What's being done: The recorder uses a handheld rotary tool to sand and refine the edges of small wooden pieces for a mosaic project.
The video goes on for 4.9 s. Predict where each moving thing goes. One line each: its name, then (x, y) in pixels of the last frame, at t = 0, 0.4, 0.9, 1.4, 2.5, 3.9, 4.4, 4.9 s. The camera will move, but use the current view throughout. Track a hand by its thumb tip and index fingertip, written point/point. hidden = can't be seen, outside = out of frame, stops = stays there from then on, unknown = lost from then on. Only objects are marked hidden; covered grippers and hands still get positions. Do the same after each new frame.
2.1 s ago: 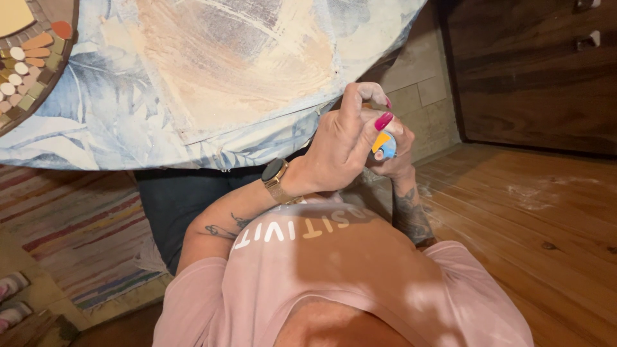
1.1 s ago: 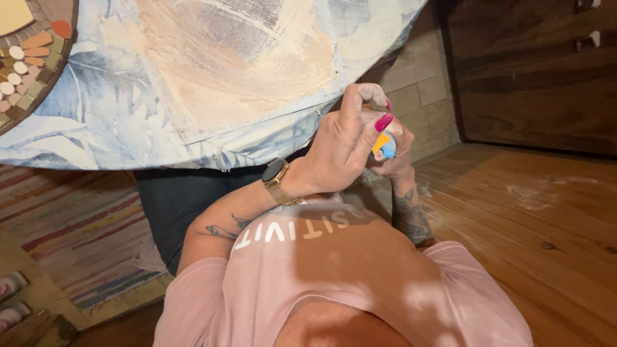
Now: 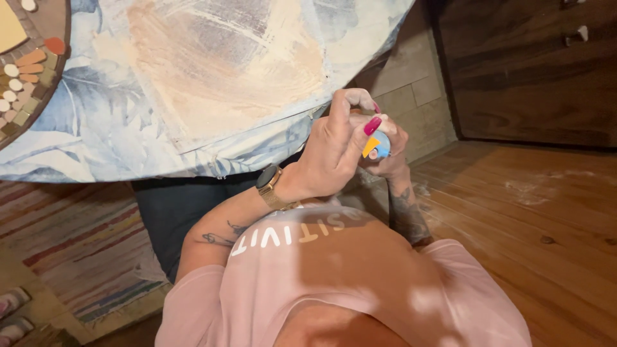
blue rotary tool: (380, 146) (382, 145) (384, 140) (386, 140) (414, 93) hidden outside outside
small yellow-orange mosaic piece: (370, 146) (372, 145) (372, 143) (372, 144) (349, 131) (326, 114) (313, 99) (393, 83)
left hand: (369, 119)/(370, 102) (370, 118)/(373, 101) (371, 116)/(372, 101) (370, 119)/(373, 102) (348, 109)/(340, 135) (316, 97)/(302, 76) (298, 88)/(286, 74) (312, 120)/(311, 101)
right hand: (352, 157)/(370, 131) (354, 155)/(371, 130) (357, 148)/(374, 125) (362, 148)/(377, 124) (416, 141)/(427, 62) unknown

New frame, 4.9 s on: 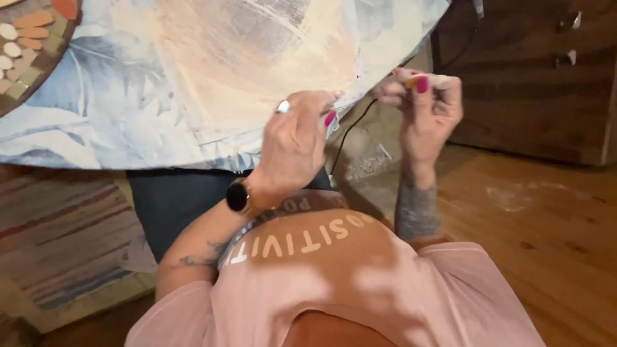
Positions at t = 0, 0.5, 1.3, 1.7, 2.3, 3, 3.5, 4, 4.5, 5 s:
small yellow-orange mosaic piece: (410, 84) (389, 87) (358, 92) (363, 91) (363, 95) (371, 100) (363, 97) (358, 93) stops
left hand: (330, 113)/(331, 93) (348, 130)/(352, 92) (331, 109)/(344, 93) (333, 119)/(346, 90) (325, 119)/(343, 91) (326, 120)/(342, 93) (329, 124)/(340, 94) (325, 122)/(336, 93) (328, 121)/(339, 92) (327, 111)/(339, 92)
right hand: (422, 82)/(418, 82) (378, 105)/(378, 91) (359, 93)/(364, 86) (367, 95)/(371, 82) (369, 98)/(376, 89) (373, 101)/(374, 98) (366, 98)/(373, 99) (363, 93)/(362, 101) (360, 94)/(359, 102) (357, 96)/(356, 102)

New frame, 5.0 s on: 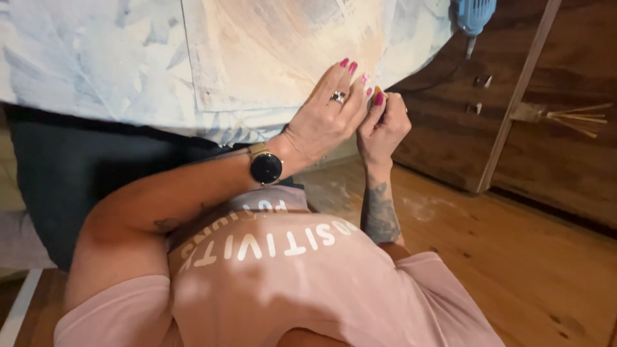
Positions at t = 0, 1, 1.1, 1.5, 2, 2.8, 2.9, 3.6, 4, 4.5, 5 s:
small yellow-orange mosaic piece: (377, 92) (374, 88) hidden hidden hidden (379, 108) (379, 115) (376, 91) (375, 92) (376, 84) (376, 74)
left hand: (341, 102)/(364, 86) (360, 94)/(362, 88) (360, 93)/(363, 87) (347, 101)/(365, 86) (350, 103)/(365, 87) (342, 104)/(361, 87) (343, 105)/(362, 88) (341, 101)/(362, 85) (349, 95)/(363, 85) (342, 95)/(366, 81) (340, 94)/(367, 62)
right hand: (381, 95)/(375, 100) (377, 94)/(372, 102) (376, 96)/(370, 106) (378, 98)/(374, 106) (379, 99)/(375, 110) (386, 113)/(375, 123) (385, 116)/(375, 125) (380, 92)/(375, 101) (379, 95)/(373, 99) (380, 89)/(376, 95) (357, 53)/(350, 68)

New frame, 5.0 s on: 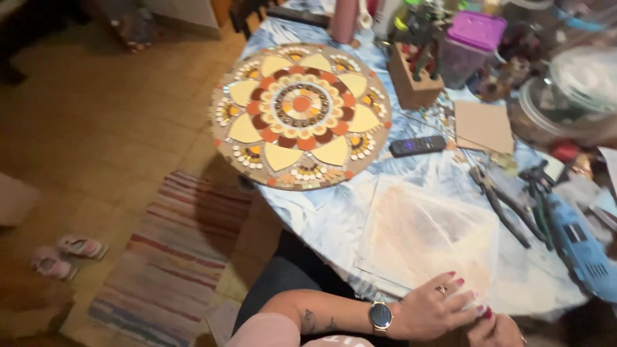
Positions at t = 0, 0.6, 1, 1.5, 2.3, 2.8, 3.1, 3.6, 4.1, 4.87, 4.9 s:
small yellow-orange mosaic piece: (499, 319) (489, 302) (482, 289) (443, 276) (456, 288) (469, 309) (482, 322) (511, 334) (501, 319) stops
left hand: (462, 312)/(480, 300) (472, 311)/(493, 300) (467, 299)/(482, 274) (433, 293)/(446, 262) (447, 298)/(463, 279) (462, 316)/(481, 299) (473, 323)/(490, 309) (483, 335)/(497, 325) (477, 323)/(486, 316) (477, 316)/(487, 312) (477, 317)/(487, 313)
right hand: (493, 308)/(489, 318) (498, 304)/(494, 314) (482, 295)/(474, 302) (455, 280)/(435, 289) (466, 286)/(450, 296) (476, 309)/(473, 320) (498, 321)/(486, 336) (517, 334)/(512, 344) (504, 321)/(500, 329) (499, 318)/(496, 327) (499, 317)/(496, 326)

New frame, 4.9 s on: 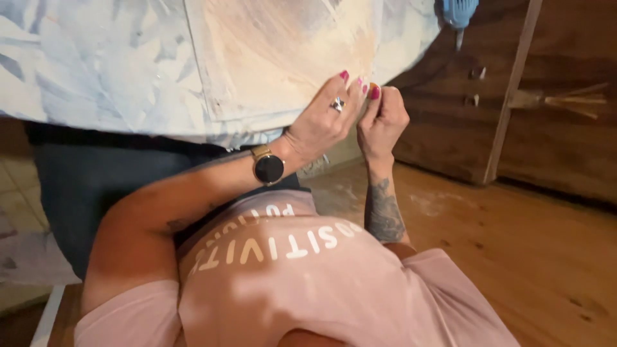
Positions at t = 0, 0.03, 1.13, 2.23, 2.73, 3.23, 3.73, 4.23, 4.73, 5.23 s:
small yellow-orange mosaic piece: (372, 88) (373, 88) (368, 98) hidden (374, 109) (372, 99) hidden hidden hidden hidden
left hand: (353, 98)/(362, 87) (353, 99)/(362, 87) (349, 103)/(356, 92) (343, 103)/(359, 90) (352, 103)/(357, 94) (352, 105)/(358, 95) (351, 83)/(360, 75) (334, 92)/(352, 75) (334, 87)/(352, 65) (335, 92)/(356, 71)
right hand: (376, 88)/(371, 98) (376, 87)/(371, 97) (370, 100)/(366, 109) (368, 102)/(366, 108) (382, 108)/(367, 122) (375, 101)/(369, 112) (359, 83)/(357, 95) (344, 55)/(340, 61) (339, 37)/(337, 41) (339, 62)/(333, 47)

